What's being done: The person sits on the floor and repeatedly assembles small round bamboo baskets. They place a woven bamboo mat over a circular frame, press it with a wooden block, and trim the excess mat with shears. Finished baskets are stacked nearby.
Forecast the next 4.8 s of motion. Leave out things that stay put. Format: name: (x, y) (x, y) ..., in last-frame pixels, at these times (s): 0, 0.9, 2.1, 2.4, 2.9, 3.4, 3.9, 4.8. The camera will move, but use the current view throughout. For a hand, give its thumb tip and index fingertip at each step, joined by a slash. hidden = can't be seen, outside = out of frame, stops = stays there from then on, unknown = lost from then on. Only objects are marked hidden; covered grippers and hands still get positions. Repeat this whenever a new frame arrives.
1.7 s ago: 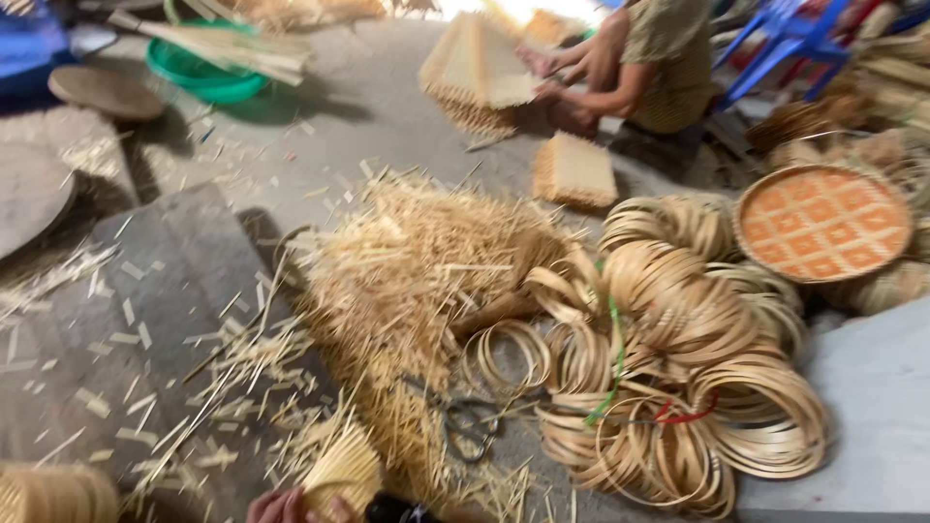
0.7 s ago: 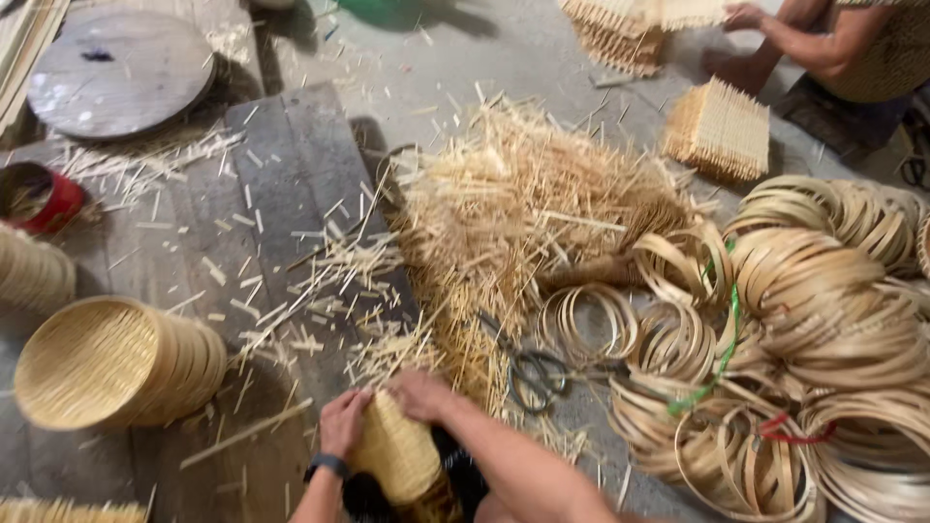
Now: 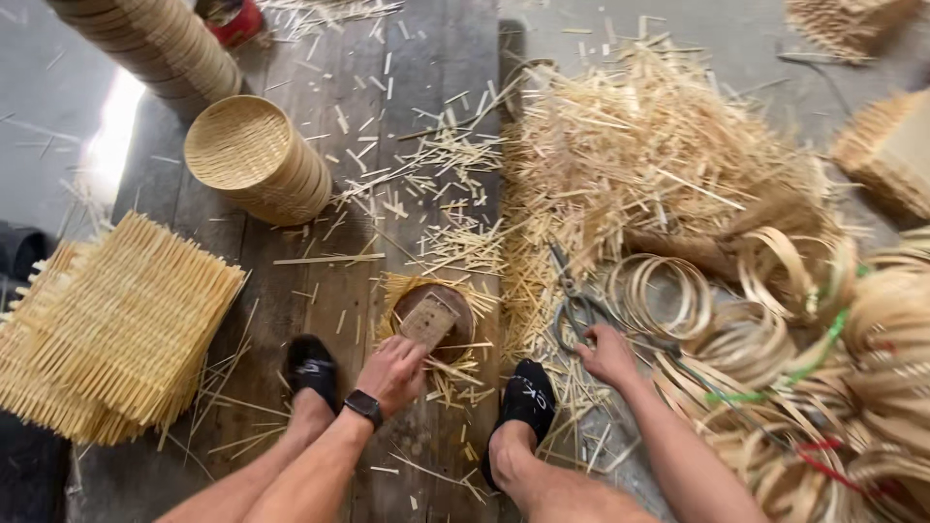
metal shears: (575, 302) (529, 338) (540, 335) (525, 334) (535, 339) (533, 333) (532, 336) (525, 332)
round wooden press block: (433, 321) (452, 330) (462, 333) (464, 337) (462, 341) (456, 340) stops
small woven bamboo basket: (430, 328) (450, 327) (457, 334) (460, 339) (458, 341) stops
left hand: (419, 371)/(423, 349) (485, 343)/(415, 313) (484, 358)/(430, 302) (484, 368)/(452, 305) (469, 372)/(452, 310) (471, 378)/(467, 322) (476, 382)/(468, 323) (476, 373)/(461, 312)
right hand: (578, 348)/(587, 336) (528, 355)/(554, 333) (556, 340)/(569, 338) (535, 346)/(552, 333) (547, 339)/(560, 335) (546, 336)/(563, 334) (551, 340)/(560, 336) (542, 348)/(557, 323)

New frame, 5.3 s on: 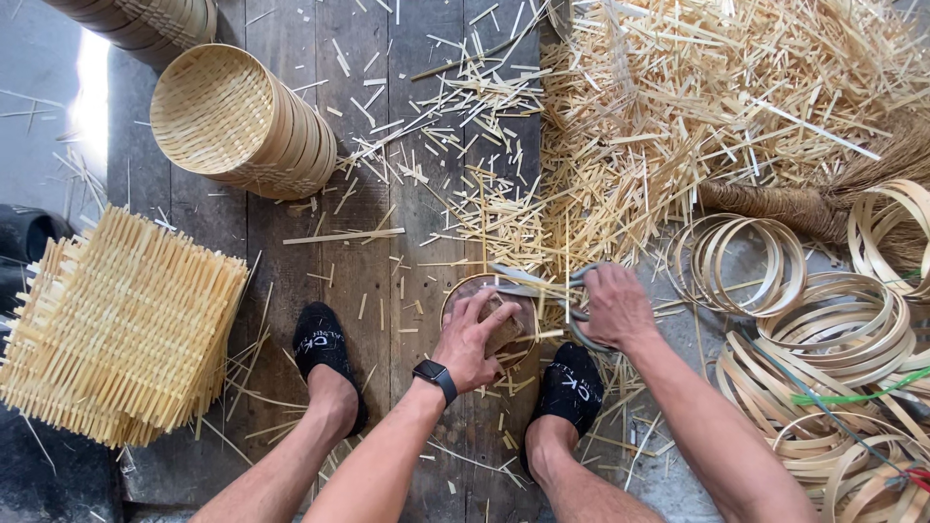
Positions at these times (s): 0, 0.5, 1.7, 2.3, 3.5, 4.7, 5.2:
metal shears: (561, 292) (558, 297) (591, 286) (608, 288) stops
round wooden press block: (491, 317) (498, 327) (500, 331) (502, 350) (499, 346) (482, 334) (498, 328)
small woven bamboo basket: (490, 318) (496, 328) (499, 331) (504, 347) (499, 348) (483, 339) (481, 327)
left hand: (493, 357)/(515, 304) (484, 370)/(529, 335) (518, 342)/(486, 295) (499, 294)/(491, 290) (465, 335)/(462, 326) (477, 363)/(471, 355) (467, 330)/(469, 309)
right hand: (577, 308)/(598, 285) (579, 310)/(601, 289) (596, 309)/(620, 307) (536, 322)/(539, 323) (538, 343)/(541, 340) (523, 346)/(524, 354) (489, 349)/(508, 314)

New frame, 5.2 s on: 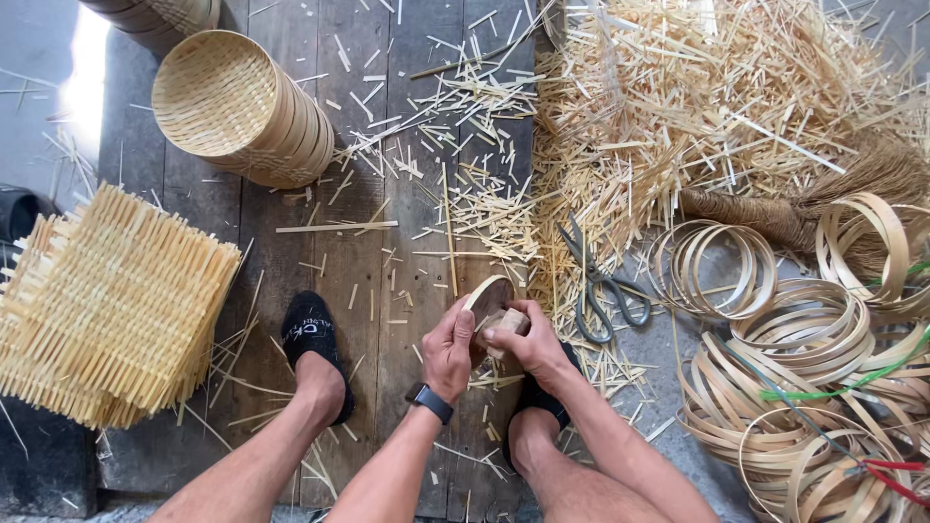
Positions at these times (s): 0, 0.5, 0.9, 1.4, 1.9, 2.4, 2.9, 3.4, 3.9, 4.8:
round wooden press block: (497, 318) (561, 340) (535, 359) (536, 355) (534, 352) (533, 351) (498, 324) (480, 301) (480, 301) hidden
small woven bamboo basket: (481, 309) (450, 303) (432, 289) (183, 82) (191, 93) (193, 95) (213, 87) stops
woven bamboo mat: (128, 293) (128, 293) (128, 293) (128, 293) (128, 293) (128, 293) (128, 293) (128, 293) (35, 266) (477, 303)
left hand: (468, 313)/(470, 296) (410, 278)/(412, 275) (472, 327)/(475, 304) (222, 147)/(239, 131) (227, 157)/(246, 144) (230, 158)/(250, 144) (456, 306)/(460, 299) (209, 325)/(139, 274) outside (424, 305)/(419, 296)
right hand: (488, 335)/(507, 305) (602, 342)/(566, 317) (568, 370)/(544, 353) (569, 361)/(545, 348) (566, 357)/(541, 346) (567, 357)/(544, 342) (537, 320)/(504, 312) (538, 337)/(529, 340) (544, 336)/(533, 336) (519, 304)/(523, 290)

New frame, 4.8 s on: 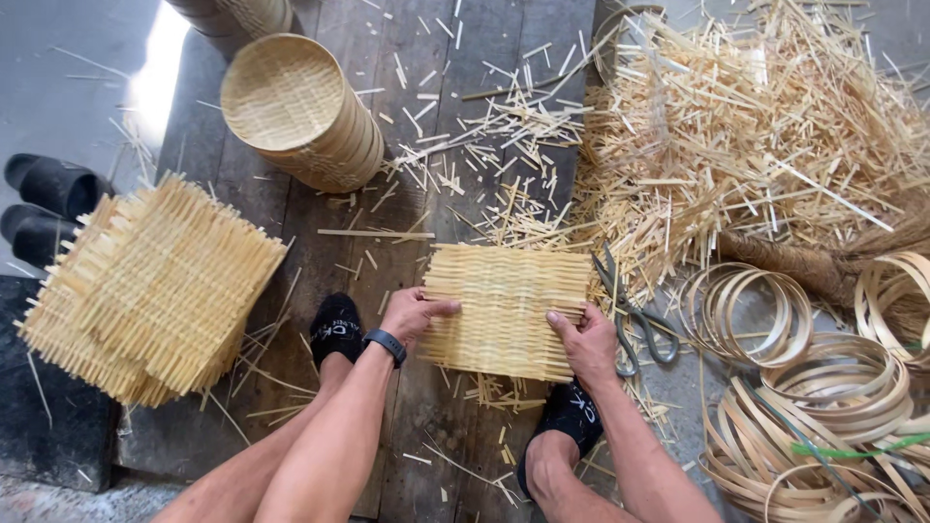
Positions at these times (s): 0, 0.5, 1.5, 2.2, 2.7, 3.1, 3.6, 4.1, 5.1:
woven bamboo mat: (506, 311) (506, 303) (526, 299) stops
thin bamboo hoop: hidden hidden (709, 345) (572, 463) (532, 311) (535, 330) (523, 291) (524, 295) (534, 296)
left hand: (458, 304)/(453, 296) (457, 305)/(451, 297) (671, 315)/(689, 291) (512, 277)/(507, 358) (441, 237)/(477, 250) (481, 241)/(472, 268) (463, 253)/(468, 254) (479, 283)/(473, 274) (485, 287)/(480, 279)
right hand: (551, 315)/(556, 302) (553, 311)/(560, 300) (737, 321)/(763, 302) (537, 367)/(544, 353) (658, 281)/(609, 283) (631, 280)/(616, 323) (590, 286)/(593, 282) (574, 296)/(580, 287) (582, 294)/(590, 286)

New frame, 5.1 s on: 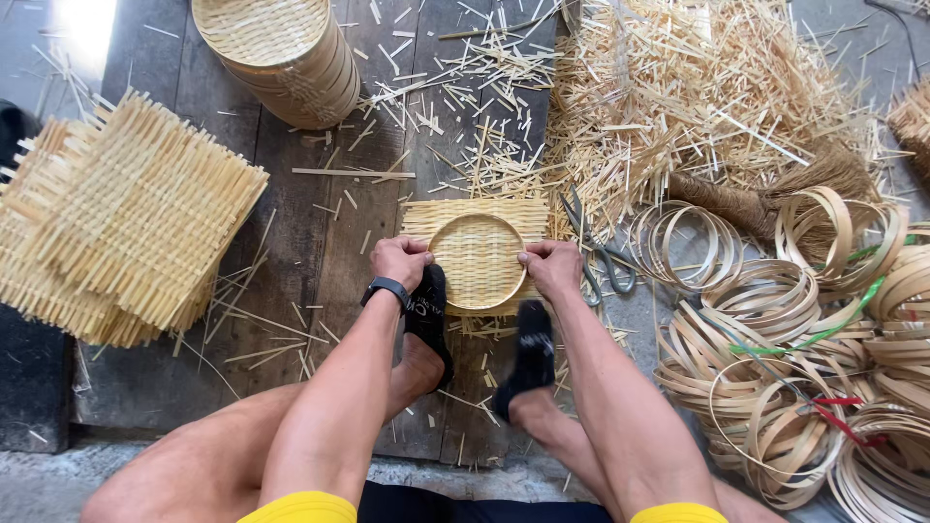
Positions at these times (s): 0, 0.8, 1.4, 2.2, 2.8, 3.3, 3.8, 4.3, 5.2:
metal shears: (593, 247) (593, 247) (593, 247) (593, 247) (591, 268) (539, 278) (542, 265) (556, 266) (552, 263)
round wooden press block: hidden hidden hidden (467, 242) (476, 247) (476, 249) (484, 247) (486, 253) (490, 261)
woven bamboo mat: (477, 254) (485, 220) (463, 242) (483, 240) (484, 228) (483, 232) (492, 226) (495, 234) (497, 243)
thin bamboo hoop: (477, 261) (481, 253) (476, 248) (468, 242) (472, 245) (472, 247) (481, 246) (481, 253) (483, 262)
left hand: (429, 257)/(422, 249) (467, 219)/(469, 216) (460, 210)/(458, 215) (453, 299)/(461, 290) (488, 279)/(465, 208) (484, 286)/(470, 209) (512, 269)/(463, 222) (496, 287)/(486, 224) (485, 291)/(492, 231)
right hand: (522, 257)/(527, 248) (450, 290)/(451, 241) (473, 212)/(477, 230) (609, 290)/(619, 278) (566, 297)/(572, 299) (525, 302)/(534, 313) (552, 284)/(570, 276) (566, 273)/(576, 271) (566, 273)/(574, 270)

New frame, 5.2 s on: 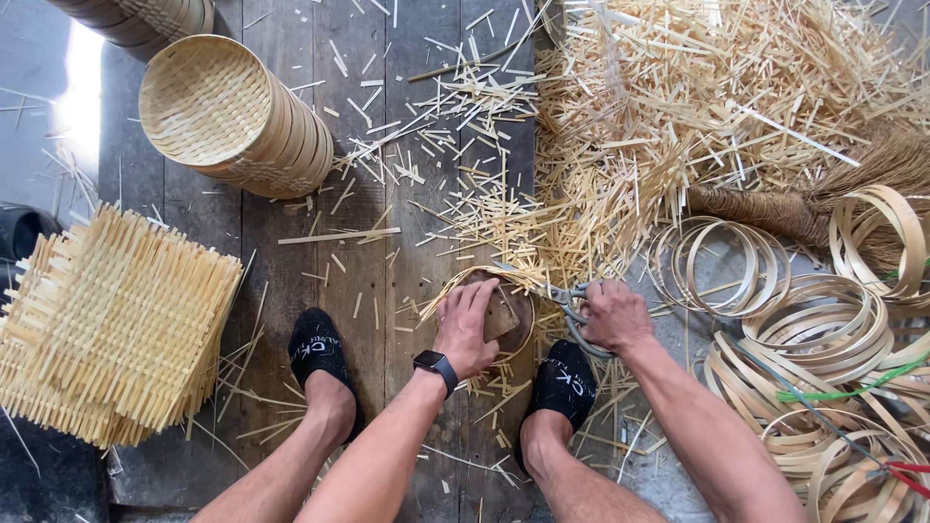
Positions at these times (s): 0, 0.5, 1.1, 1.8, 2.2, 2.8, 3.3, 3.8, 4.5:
metal shears: (570, 301) (573, 300) (555, 347) (562, 326) (572, 324) (570, 310) (565, 305) (560, 302) (576, 315)
left hand: (491, 344)/(494, 281) (493, 347)/(495, 284) (503, 354)/(498, 292) (522, 337)/(469, 292) (523, 342)/(477, 293) (508, 356)/(503, 288) (517, 336)/(461, 282) (504, 353)/(494, 282) (517, 344)/(493, 288)
right hand: (588, 307)/(597, 302) (585, 304)/(601, 305) (542, 347)/(554, 361) (566, 352)/(595, 330) (596, 333)/(606, 330) (581, 326)/(603, 313) (574, 322)/(599, 300) (577, 315)/(594, 299) (586, 330)/(614, 310)

